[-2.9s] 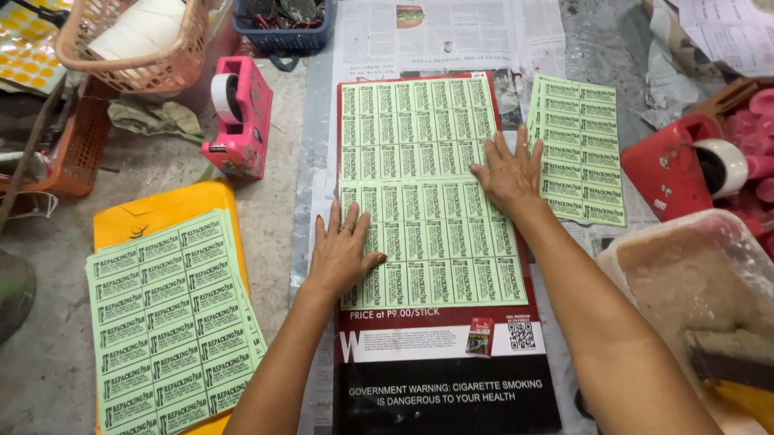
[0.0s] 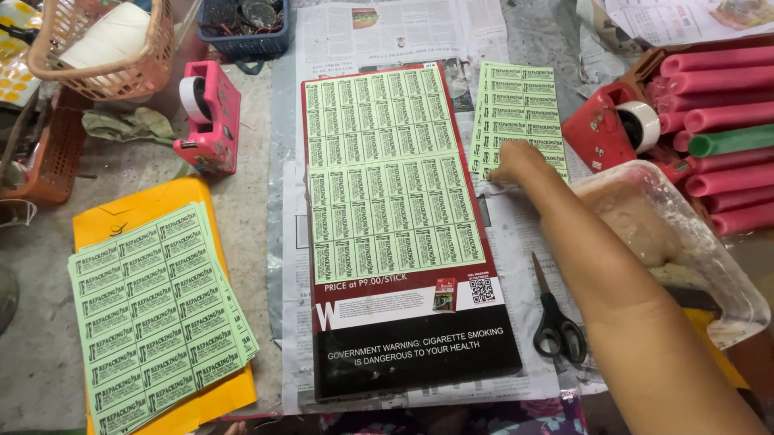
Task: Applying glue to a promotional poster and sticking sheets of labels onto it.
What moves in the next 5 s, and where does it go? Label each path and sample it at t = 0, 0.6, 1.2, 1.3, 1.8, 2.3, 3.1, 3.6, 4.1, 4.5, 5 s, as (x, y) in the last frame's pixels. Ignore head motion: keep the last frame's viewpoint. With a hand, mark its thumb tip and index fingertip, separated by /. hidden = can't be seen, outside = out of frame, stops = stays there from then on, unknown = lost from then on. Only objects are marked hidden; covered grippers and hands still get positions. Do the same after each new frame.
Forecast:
small green label sheet: (524, 118) (541, 105) (498, 108) (475, 105) (376, 232) (412, 313) (406, 322) stops
right hand: (490, 177)/(505, 175) (564, 100)/(556, 97) (570, 69)/(553, 48) (599, 110)/(623, 61) (453, 227)/(458, 213) (478, 297)/(481, 271) (452, 316)/(450, 288) (428, 338)/(435, 296) stops

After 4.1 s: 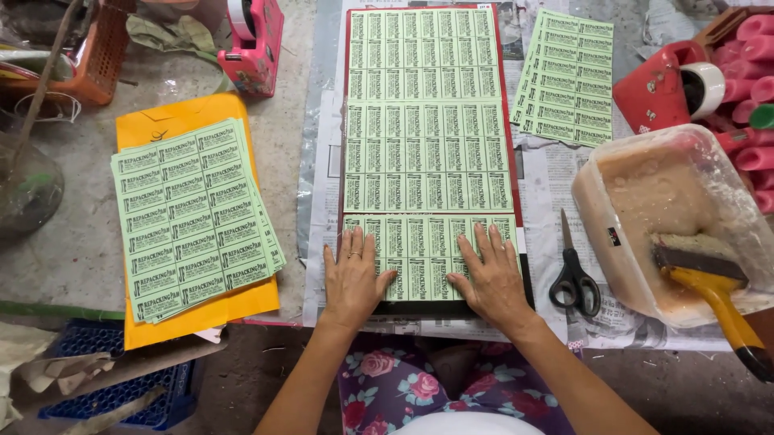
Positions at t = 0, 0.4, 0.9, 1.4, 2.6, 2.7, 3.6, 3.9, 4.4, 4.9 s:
left hand: (396, 272)/(371, 235) (400, 247)/(374, 207) (388, 264)/(369, 227) (387, 271)/(369, 240) (374, 285)/(363, 241) (368, 292)/(360, 243) (327, 307)/(324, 279) (332, 328)/(336, 318) (337, 320)/(332, 313) (345, 294)/(347, 289)
right hand: (446, 275)/(458, 239) (446, 275)/(458, 239) (445, 276)/(459, 239) (445, 278)/(458, 239) (492, 282)/(490, 241) (512, 288)/(511, 248) (365, 323)/(352, 296) (368, 321)/(358, 294) (355, 319)/(341, 307) (370, 293)/(355, 262)

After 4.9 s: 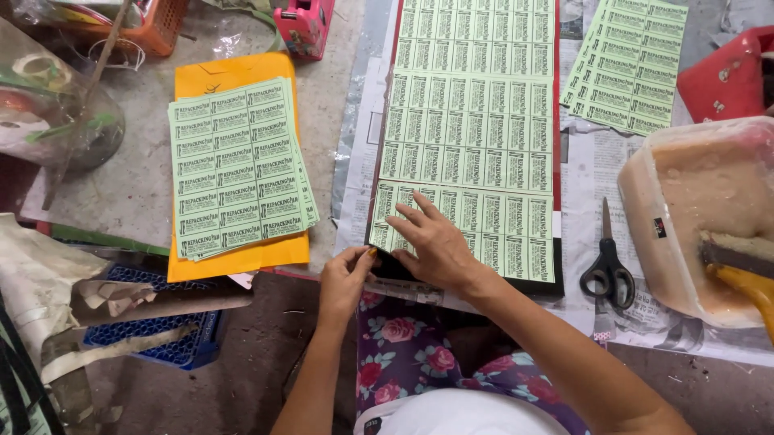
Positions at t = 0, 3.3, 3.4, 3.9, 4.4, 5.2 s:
yellow-handled glue brush: (749, 277) (750, 277) (767, 271) outside outside outside
left hand: (374, 252)/(376, 249) (357, 214)/(351, 215) (381, 213)/(379, 191) (366, 224)/(364, 192) (381, 213)/(376, 186) (401, 210)/(394, 177)
right hand: (399, 253)/(388, 221) (768, 350)/outside outside outside outside outside

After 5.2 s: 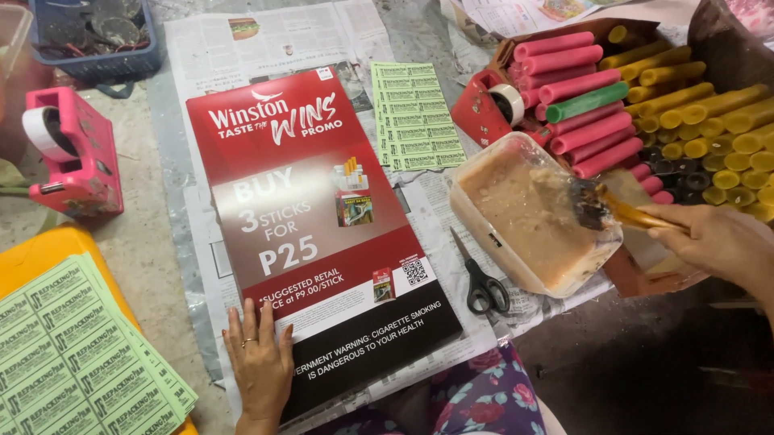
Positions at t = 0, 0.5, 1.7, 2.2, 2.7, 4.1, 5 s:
yellow-handled glue brush: (616, 208) (583, 137) (301, 212) (235, 133) (217, 114) (324, 92) (323, 119)
left hand: (290, 330)/(267, 302) (292, 326)/(273, 299) (295, 320)/(260, 295) (299, 322)/(257, 298) (298, 322)/(270, 300) (342, 345)/(303, 309) (344, 355)/(305, 307)
right hand: (654, 232)/(639, 208) (617, 160)/(597, 143) (328, 212)/(325, 204) (256, 137)/(267, 147) (234, 127)/(251, 138) (342, 93)/(352, 105) (344, 129)/(309, 125)

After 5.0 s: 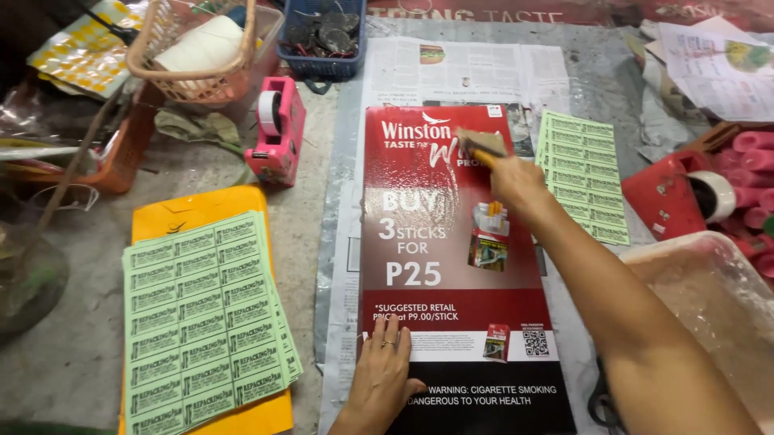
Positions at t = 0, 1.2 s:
yellow-handled glue brush: (486, 157) (538, 290)
right hand: (504, 172)/(469, 158) (579, 320)/(561, 295)

